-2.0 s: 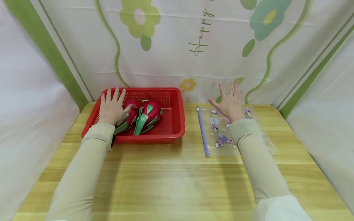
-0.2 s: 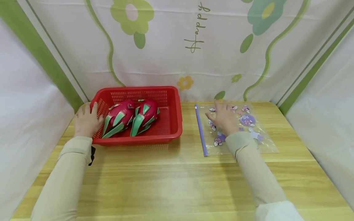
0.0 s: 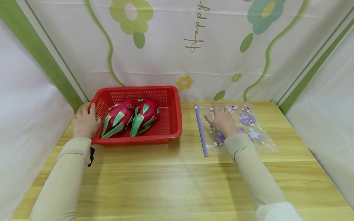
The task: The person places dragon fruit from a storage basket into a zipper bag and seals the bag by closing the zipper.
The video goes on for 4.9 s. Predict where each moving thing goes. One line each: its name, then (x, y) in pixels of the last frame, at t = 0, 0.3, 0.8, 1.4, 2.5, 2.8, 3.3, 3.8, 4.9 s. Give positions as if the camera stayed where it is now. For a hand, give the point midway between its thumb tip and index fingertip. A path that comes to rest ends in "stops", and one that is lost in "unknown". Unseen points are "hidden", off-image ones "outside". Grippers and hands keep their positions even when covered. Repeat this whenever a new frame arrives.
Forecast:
clear printed bag with purple zipper: (237, 128) (237, 128) (237, 128) (227, 123) (221, 120) (218, 117) (218, 116) stops
right hand: (210, 109) (207, 113) (202, 121) (201, 130) (206, 127) (208, 122) (208, 119) (210, 121) (213, 117)

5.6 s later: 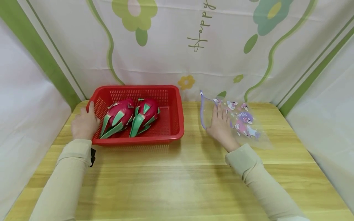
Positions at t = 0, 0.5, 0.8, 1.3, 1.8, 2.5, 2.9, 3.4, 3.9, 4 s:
pink dragon fruit with green leaves: (145, 115) (145, 115) (145, 115) (145, 115) (145, 115) (151, 114) (153, 114) stops
left hand: (92, 109) (93, 107) (102, 99) (136, 103) (142, 113) (146, 114) stops

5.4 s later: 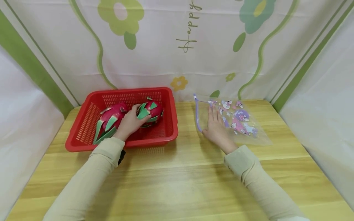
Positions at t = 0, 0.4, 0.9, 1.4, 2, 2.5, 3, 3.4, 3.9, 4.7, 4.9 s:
pink dragon fruit with green leaves: (149, 112) (149, 112) (148, 111) (145, 108) (152, 95) (175, 99) (193, 108) stops
clear printed bag with purple zipper: (231, 120) (231, 120) (230, 118) (230, 119) (231, 119) (232, 119) (230, 118) (227, 117) (223, 119) (221, 116) (220, 115)
left hand: (143, 110) (140, 110) (142, 107) (138, 102) (140, 91) (162, 95) (181, 101) (184, 104) stops
right hand: (207, 118) (211, 117) (214, 113) (215, 112) (214, 113) (216, 112) (213, 110) (210, 110) (208, 106) (206, 118) (205, 116)

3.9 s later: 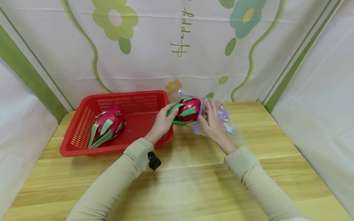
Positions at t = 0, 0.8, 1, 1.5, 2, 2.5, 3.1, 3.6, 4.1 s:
pink dragon fruit with green leaves: (188, 110) (188, 111) (188, 110) (191, 116) (191, 118) (192, 119) (195, 115) (196, 115) (199, 114)
left hand: (177, 105) (178, 106) (179, 106) (182, 108) (182, 109) (183, 110) (183, 107) (184, 108) (186, 111)
right hand: (202, 108) (200, 120) (199, 118) (197, 118) (197, 119) (196, 120) (200, 117) (203, 116) (204, 115)

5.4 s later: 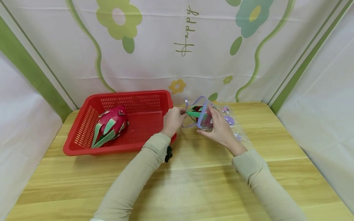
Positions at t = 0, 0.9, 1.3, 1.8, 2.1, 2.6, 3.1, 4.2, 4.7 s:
left hand: (188, 112) (190, 113) (190, 114) (188, 111) (188, 111) (187, 114) (165, 101) (113, 115) (113, 120)
right hand: (204, 119) (201, 109) (206, 113) stops

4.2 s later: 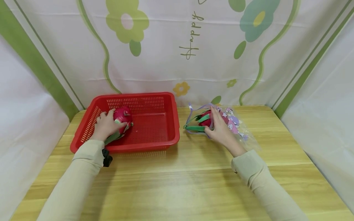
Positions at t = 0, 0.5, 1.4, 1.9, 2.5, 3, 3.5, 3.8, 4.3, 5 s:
pink dragon fruit with green leaves: (208, 119) (208, 119) (208, 120) (208, 119) (208, 120) (208, 120) (209, 119) (209, 119) (208, 124) (206, 128)
pink dragon fruit with green leaves: (118, 122) (119, 123) (119, 122) (118, 117) (137, 111) (159, 109) (169, 106) (177, 105) (194, 113) (199, 115)
left hand: (118, 116) (118, 120) (115, 120) (113, 115) (133, 110) (154, 110) (164, 108) (173, 107) (188, 115) (197, 117)

